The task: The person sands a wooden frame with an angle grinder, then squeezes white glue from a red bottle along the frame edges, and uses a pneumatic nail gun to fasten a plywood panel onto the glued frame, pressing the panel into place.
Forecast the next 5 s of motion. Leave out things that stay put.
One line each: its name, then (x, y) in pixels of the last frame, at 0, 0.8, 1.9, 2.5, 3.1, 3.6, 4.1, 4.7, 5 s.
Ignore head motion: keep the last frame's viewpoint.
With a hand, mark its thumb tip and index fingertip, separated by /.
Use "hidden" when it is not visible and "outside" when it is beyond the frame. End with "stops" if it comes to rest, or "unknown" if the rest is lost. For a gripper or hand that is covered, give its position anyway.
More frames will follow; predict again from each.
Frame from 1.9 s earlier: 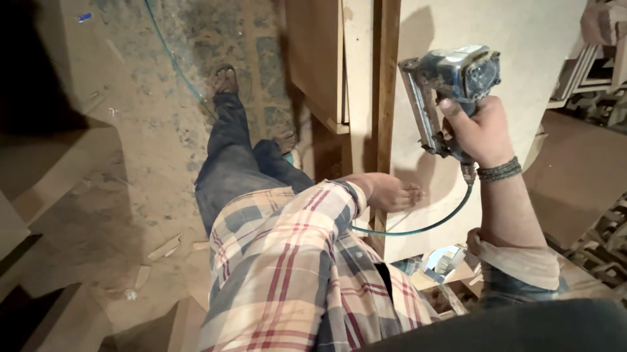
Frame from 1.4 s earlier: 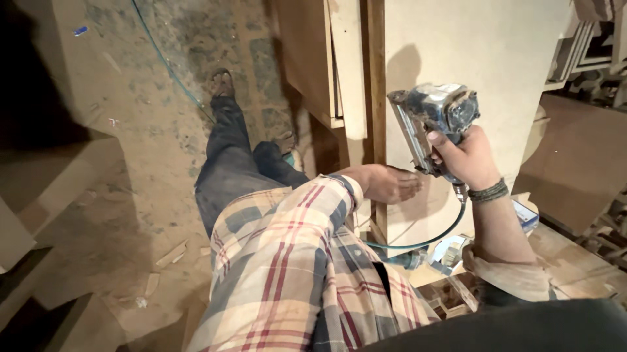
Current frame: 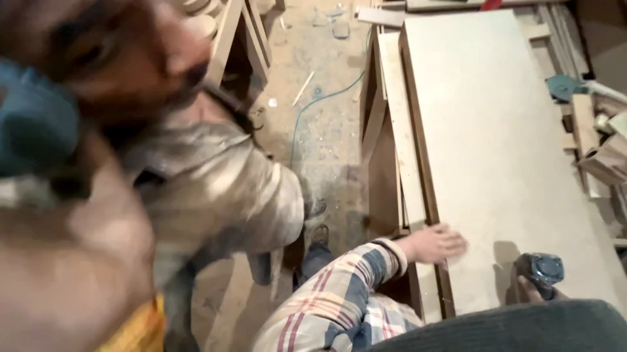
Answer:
blue pneumatic nail gun: (538, 274) (549, 277) (562, 327) stops
large pale plywood panel: (480, 156) (492, 169) (500, 194) (504, 220) (505, 221) (498, 219) (505, 227) (515, 235) (515, 239)
left hand: (447, 267)/(471, 245) (456, 241)/(438, 210) (450, 254)/(456, 274) (443, 276)/(454, 302) (449, 286)/(460, 312) (461, 321)/(465, 342) (466, 327)/(467, 333) stops
right hand: (514, 266)/(517, 268) (528, 289)/(534, 288) (465, 346)/(490, 339) outside/(494, 347) (464, 344)/(492, 341) (458, 340)/(497, 337) (466, 346)/(502, 343) (469, 345)/(505, 342) (467, 340)/(504, 340)

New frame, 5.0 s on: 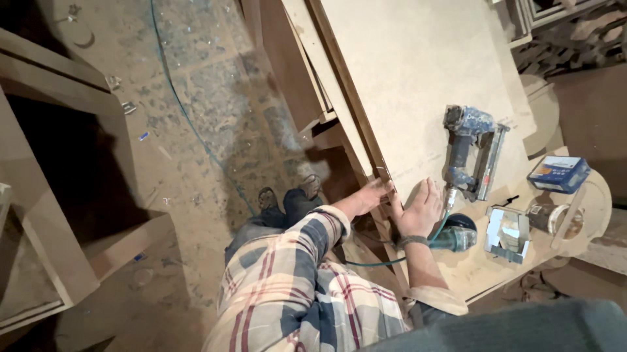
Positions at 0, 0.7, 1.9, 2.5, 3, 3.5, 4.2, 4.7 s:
blue pneumatic nail gun: (472, 149) (472, 149) (423, 128) (432, 135) (437, 168) (452, 202) (461, 204) (453, 201)
large pale plywood panel: (419, 78) (415, 80) (439, 83) (443, 81) (446, 94) (448, 106) (446, 118) (444, 120)
left hand: (391, 181)/(396, 186) (389, 172)/(386, 171) (417, 186)/(400, 180) (417, 184)/(401, 178) (418, 181)/(396, 176) (423, 215)/(398, 191) (427, 209)/(410, 198) (421, 212)/(401, 200)
right hand: (396, 193)/(425, 179) (391, 194)/(420, 178) (420, 135)/(419, 128) (428, 142)/(427, 136) (434, 177)/(432, 165) (450, 211)/(448, 201) (454, 210)/(455, 205) (445, 207)/(450, 201)

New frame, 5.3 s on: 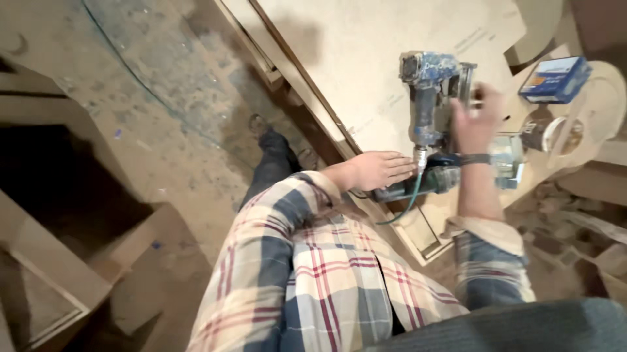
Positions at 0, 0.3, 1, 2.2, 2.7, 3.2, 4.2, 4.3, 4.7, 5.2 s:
blue pneumatic nail gun: (435, 96) (435, 96) (435, 96) (403, 139) (406, 138) (483, 211) (443, 202) (444, 203) (448, 215) (448, 215)
large pale plywood panel: (382, 49) (377, 50) (376, 40) (398, 40) (398, 37) (377, 25) (377, 45) (370, 49) (373, 48) outside
left hand: (389, 185)/(413, 170) (379, 187)/(395, 177) (381, 182)/(393, 176) (396, 181)/(410, 174) (398, 180)/(411, 174) (377, 169)/(393, 154) (343, 146)/(346, 143) (343, 138)/(348, 144) (323, 120)/(330, 123) (313, 84)/(325, 93)
right hand: (453, 102)/(476, 86) (472, 98)/(505, 77) (470, 95)/(502, 75) (413, 147)/(421, 154) (417, 149)/(427, 154) (479, 209)/(470, 215) (423, 196)/(453, 196) (423, 199)/(451, 198) (394, 185)/(417, 174) (370, 169)/(397, 165)

